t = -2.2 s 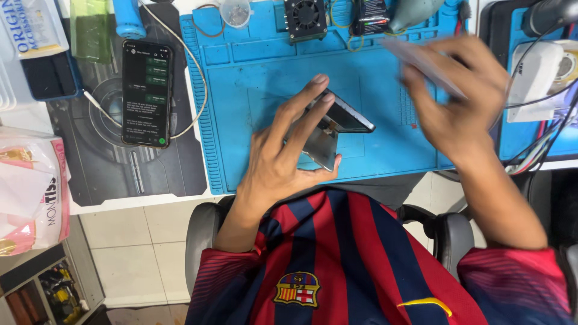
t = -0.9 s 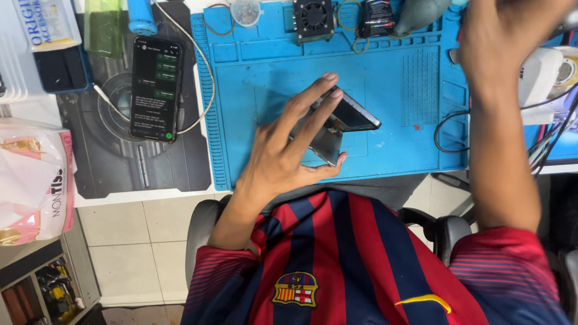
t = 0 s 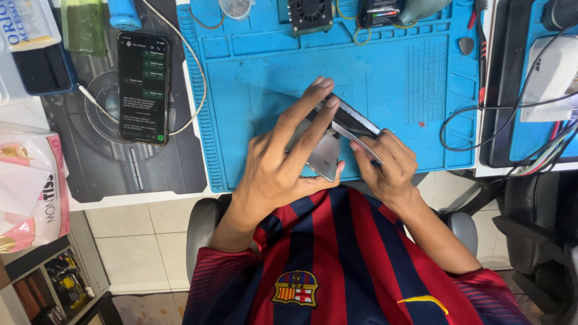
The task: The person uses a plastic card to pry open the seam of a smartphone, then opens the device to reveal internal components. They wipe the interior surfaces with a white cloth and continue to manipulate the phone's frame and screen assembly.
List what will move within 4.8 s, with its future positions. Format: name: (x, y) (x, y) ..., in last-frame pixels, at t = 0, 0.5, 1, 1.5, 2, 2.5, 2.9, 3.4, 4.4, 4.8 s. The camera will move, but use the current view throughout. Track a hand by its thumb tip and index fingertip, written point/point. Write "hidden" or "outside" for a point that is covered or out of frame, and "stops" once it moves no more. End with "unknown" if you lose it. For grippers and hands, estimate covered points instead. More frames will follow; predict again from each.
white plastic card: (356, 143) (354, 147) (353, 149) (353, 149) (355, 148) (350, 149) (352, 150) (360, 152) (348, 152) (347, 156)
right hand: (354, 140)/(360, 139) (352, 142)/(353, 136) (352, 146)/(352, 137) (355, 146)/(354, 137) (351, 146)/(351, 139) (353, 145)/(349, 135) (354, 147)/(351, 135) (356, 144)/(355, 136) (351, 151)/(351, 137) (347, 154)/(351, 140)

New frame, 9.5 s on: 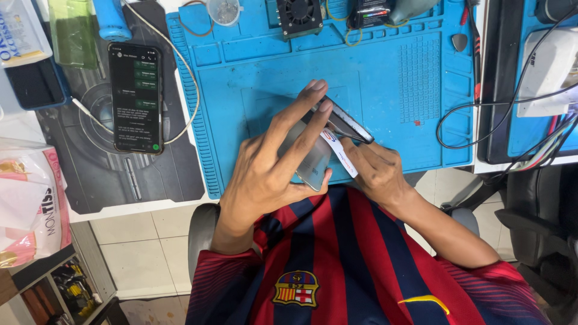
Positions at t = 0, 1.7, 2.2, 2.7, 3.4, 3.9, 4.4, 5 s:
white plastic card: (340, 153) (451, 39) hidden hidden (349, 150) (348, 144) (339, 145) (338, 145)
left hand: (333, 163)/(329, 104) (330, 170)/(328, 111) (329, 173)/(324, 115) (331, 169)/(326, 108) (337, 168)/(332, 110) (334, 166)/(325, 110) (333, 163)/(327, 108) (331, 163)/(330, 102)
right hand: (349, 154)/(344, 138) (440, 54)/(446, 55) unknown

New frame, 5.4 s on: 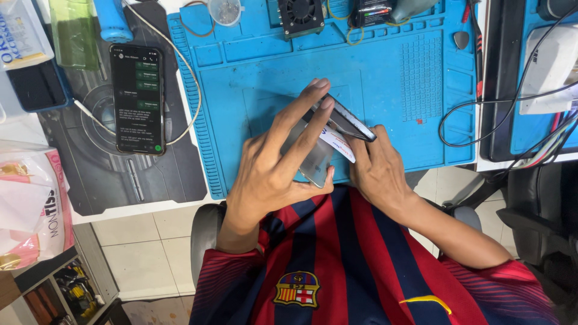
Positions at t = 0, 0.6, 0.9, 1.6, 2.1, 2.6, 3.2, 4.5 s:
left hand: (332, 162)/(330, 101) (332, 162)/(332, 102) (331, 161)/(331, 101) (332, 161)/(331, 103) (332, 161)/(333, 104) (333, 161)/(332, 104) (340, 161)/(328, 112) (341, 152)/(328, 104)
right hand: (360, 156)/(349, 131) (361, 153)/(349, 133) (369, 159)/(356, 140) (364, 157)/(354, 140) (366, 159)/(355, 140) (363, 158)/(353, 143) (366, 164)/(356, 143) (361, 158)/(350, 139)

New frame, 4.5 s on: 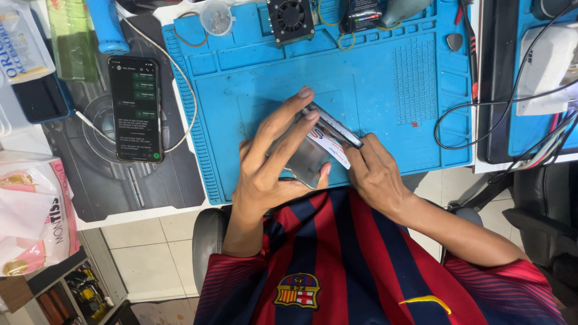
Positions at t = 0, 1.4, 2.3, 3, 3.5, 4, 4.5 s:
white plastic card: (330, 147) (327, 144) (326, 145) (327, 144) (327, 142) (358, 169) (405, 114)
right hand: (358, 161)/(346, 143) (353, 157)/(343, 140) (352, 158)/(342, 142) (354, 158)/(342, 141) (351, 157)/(341, 138) (361, 162)/(361, 158) (393, 127)/(423, 92)

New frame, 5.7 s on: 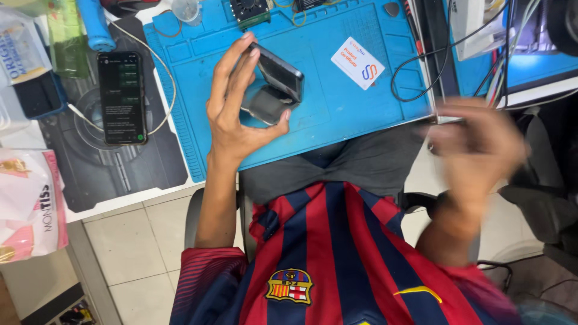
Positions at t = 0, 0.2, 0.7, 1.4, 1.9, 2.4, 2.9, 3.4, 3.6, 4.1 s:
opened smartphone with loose screen: (274, 88) (281, 87) (296, 81) (402, 96) (427, 93) (427, 90) (417, 88) (409, 88) (409, 86) (405, 85)
left hand: (287, 108)/(259, 52) (293, 110)/(263, 53) (314, 111)/(233, 58) (361, 148)/(330, 9) (341, 135)/(345, 14) (321, 119)/(312, 8) (313, 121)/(298, 14) (317, 131)/(291, 31) (313, 133)/(287, 34) (313, 135)/(289, 33)
right hand: (436, 133)/(447, 119) (308, 114)/(305, 65) (321, 79)/(313, 70) (454, 112)/(456, 96) (438, 129)/(486, 113) (425, 125)/(487, 110) (430, 120)/(478, 108) (422, 118)/(473, 104) (414, 115)/(473, 101) (429, 111)/(466, 98)

